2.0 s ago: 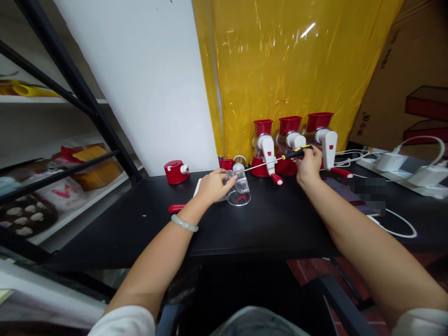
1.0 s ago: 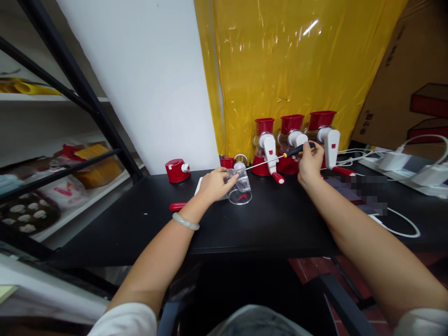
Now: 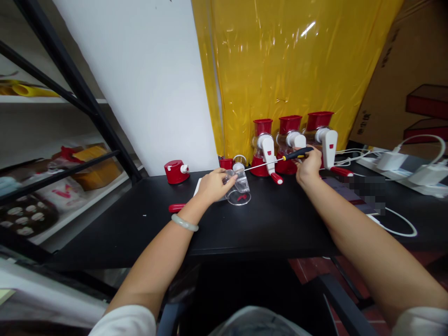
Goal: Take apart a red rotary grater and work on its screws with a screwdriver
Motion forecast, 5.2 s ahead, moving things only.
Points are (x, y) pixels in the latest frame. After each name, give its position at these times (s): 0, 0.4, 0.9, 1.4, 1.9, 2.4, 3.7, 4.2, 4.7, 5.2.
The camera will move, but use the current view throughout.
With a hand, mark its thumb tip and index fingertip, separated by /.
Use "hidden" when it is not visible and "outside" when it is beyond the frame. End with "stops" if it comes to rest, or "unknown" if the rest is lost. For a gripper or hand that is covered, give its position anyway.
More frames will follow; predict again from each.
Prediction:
right hand: (307, 151)/(309, 146) (300, 145)/(306, 144) (304, 147)/(306, 148) (305, 149)/(308, 147) (302, 146)/(307, 145) (304, 145)/(305, 146) (303, 146)/(306, 146) (304, 150)/(310, 150) stops

